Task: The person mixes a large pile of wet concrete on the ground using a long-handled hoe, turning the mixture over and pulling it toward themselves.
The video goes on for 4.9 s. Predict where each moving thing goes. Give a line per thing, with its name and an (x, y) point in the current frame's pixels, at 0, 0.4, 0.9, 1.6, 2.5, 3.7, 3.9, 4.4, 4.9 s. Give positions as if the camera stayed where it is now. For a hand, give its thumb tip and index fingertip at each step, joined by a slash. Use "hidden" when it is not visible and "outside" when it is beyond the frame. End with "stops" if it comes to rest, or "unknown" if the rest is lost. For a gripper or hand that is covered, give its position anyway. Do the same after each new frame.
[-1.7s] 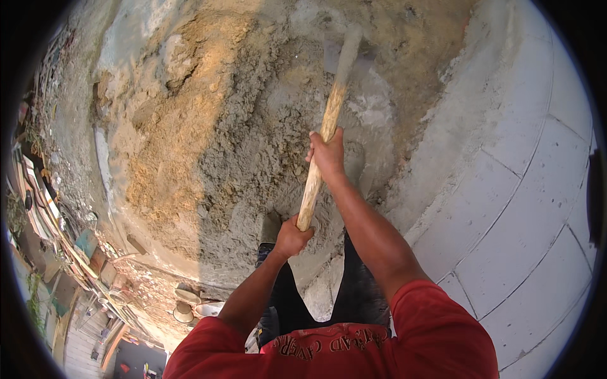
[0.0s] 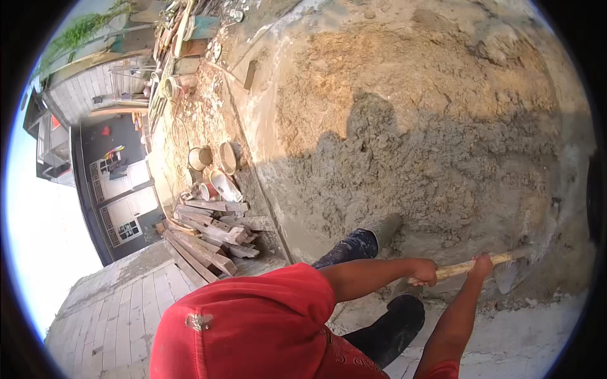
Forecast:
long wooden-handled hoe: (479, 264) (393, 199) (411, 184) (572, 206) (559, 120) hidden hidden outside outside
left hand: (434, 261)/(435, 258) (335, 243)/(335, 242) (283, 271)/(290, 253) (559, 270)/(554, 254) (535, 140)/(532, 130) unknown
right hand: (469, 199)/(464, 202) (394, 185)/(396, 189) (396, 168)/(395, 176) (563, 184)/(563, 190) (550, 113)/(547, 116) unknown

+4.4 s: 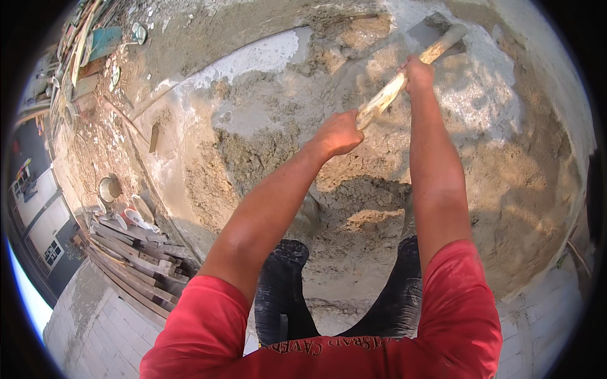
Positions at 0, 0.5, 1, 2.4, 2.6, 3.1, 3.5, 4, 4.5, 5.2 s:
long wooden-handled hoe: (414, 69) (243, 120) (344, 126) (481, 195) (429, 177) (389, 134) (461, 204) (304, 149) (461, 177) (253, 192)
left hand: (358, 132)/(354, 122) (206, 223)/(200, 217) (301, 240)/(292, 231) (431, 212)/(432, 206) (372, 180)/(375, 174) (241, 169)/(249, 155) (398, 226)/(404, 217) (168, 189)/(174, 176) (372, 228)/(375, 209) (154, 242)/(163, 231)
right hand: (408, 55)/(407, 58) (233, 128)/(234, 132) (323, 130)/(336, 128) (483, 178)/(483, 182) (440, 165)/(439, 166) (387, 116)/(387, 118) (469, 188)/(468, 193) (325, 125)/(320, 127) (460, 159)/(460, 160) (276, 160)/(274, 161)

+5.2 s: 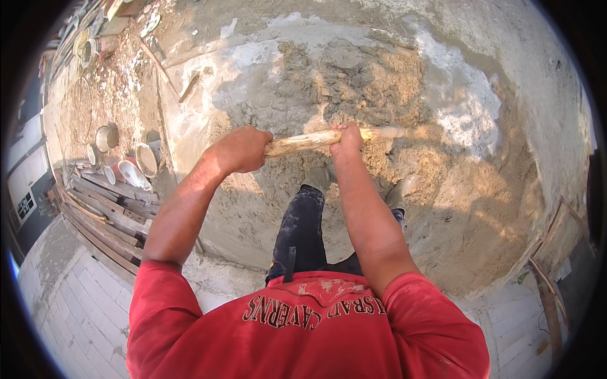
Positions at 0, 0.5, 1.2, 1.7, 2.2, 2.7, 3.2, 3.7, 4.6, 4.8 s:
long wooden-handled hoe: (343, 136) (465, 164) (479, 190) (487, 205) (480, 265) (437, 256) (427, 260) (449, 279) (502, 260) (506, 254)
left hand: (256, 151)/(262, 146) (355, 233)/(346, 211) (377, 216)/(364, 216) (352, 282)/(354, 283) (283, 334)/(285, 333) (351, 299)/(350, 288) (346, 287)/(343, 285) (370, 296)/(371, 292) (446, 294)/(447, 286) (450, 297)/(450, 290)
right hand: (348, 123)/(345, 124) (466, 141)/(465, 145) (495, 227)/(499, 227) (494, 220)/(500, 213) (486, 279)/(491, 273) (441, 271)/(447, 269) (427, 275)/(434, 269) (448, 290)/(452, 290) (500, 274)/(503, 275) (506, 269)/(510, 269)

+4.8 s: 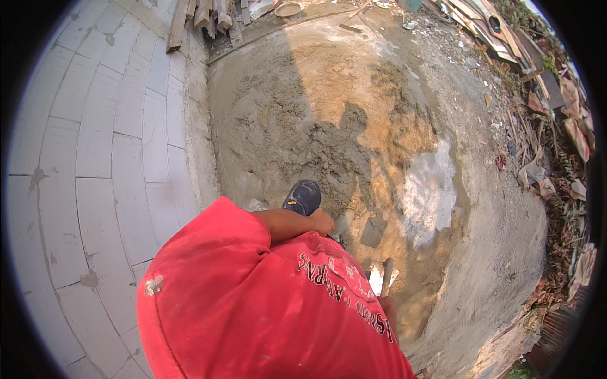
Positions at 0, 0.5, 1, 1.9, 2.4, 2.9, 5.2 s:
long wooden-handled hoe: (386, 280) hidden hidden hidden (382, 256) (370, 269) (380, 274)
left hand: (321, 237)/(326, 233) (297, 245)/(297, 243) (289, 266)/(292, 265) (313, 234)/(310, 232) (264, 241)/(263, 240) (257, 136)/(255, 138) unknown
right hand: (374, 298)/(376, 305) (373, 284)/(378, 289) (358, 295)/(364, 300) (376, 300)/(381, 302) (374, 277)/(377, 283) (360, 279)/(360, 288) (363, 280)/(359, 284)

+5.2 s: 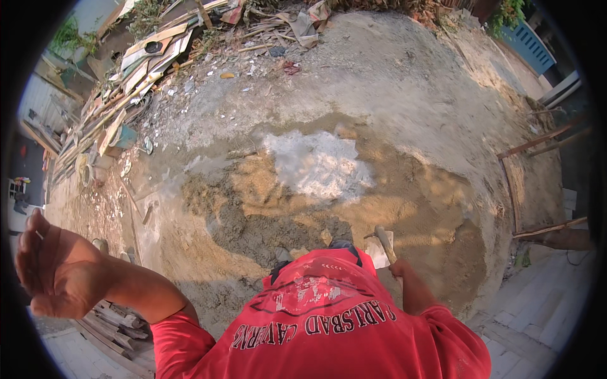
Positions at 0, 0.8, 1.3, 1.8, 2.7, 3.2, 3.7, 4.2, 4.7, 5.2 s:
long wooden-handled hoe: (388, 249) (373, 164) (334, 146) (258, 187) (346, 171) (275, 213) (195, 204) (297, 143) (283, 148) (217, 180)
right hand: (391, 270)/(395, 273) (368, 163)/(370, 165) (334, 152)/(340, 152) (259, 195)/(264, 196) (346, 170)/(348, 174) (279, 213)/(283, 215) (198, 207)/(198, 208) (297, 149)/(299, 150) (287, 155)/(292, 156) (224, 181)/(225, 183)

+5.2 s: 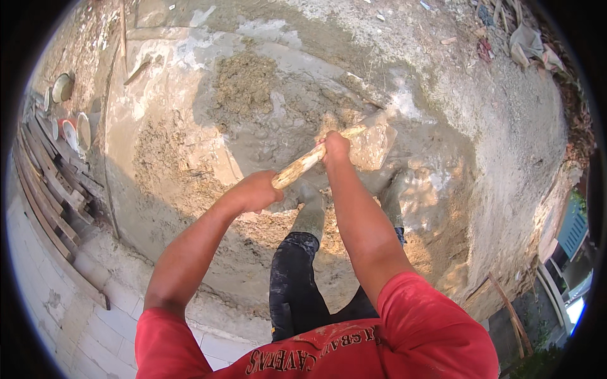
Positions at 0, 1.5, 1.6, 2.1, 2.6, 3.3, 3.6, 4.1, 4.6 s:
long wooden-handled hoe: (329, 145) (402, 188) (375, 188) (236, 208) (338, 236) (445, 221) (398, 225) (248, 242) (301, 280)
left hand: (280, 194)/(277, 184) (368, 230)/(363, 221) (340, 234)/(335, 226) (186, 276)/(183, 265) (302, 318)/(294, 303) (429, 256)/(427, 253) (379, 260)/(376, 257) (226, 291)/(223, 286) (249, 320)/(246, 316)
right hand: (328, 132)/(326, 133) (395, 180)/(394, 183) (370, 179)/(369, 182) (239, 192)/(239, 195) (322, 233)/(325, 235) (440, 211)/(439, 215) (397, 210)/(397, 213) (247, 224)/(247, 224) (281, 284)/(282, 286)

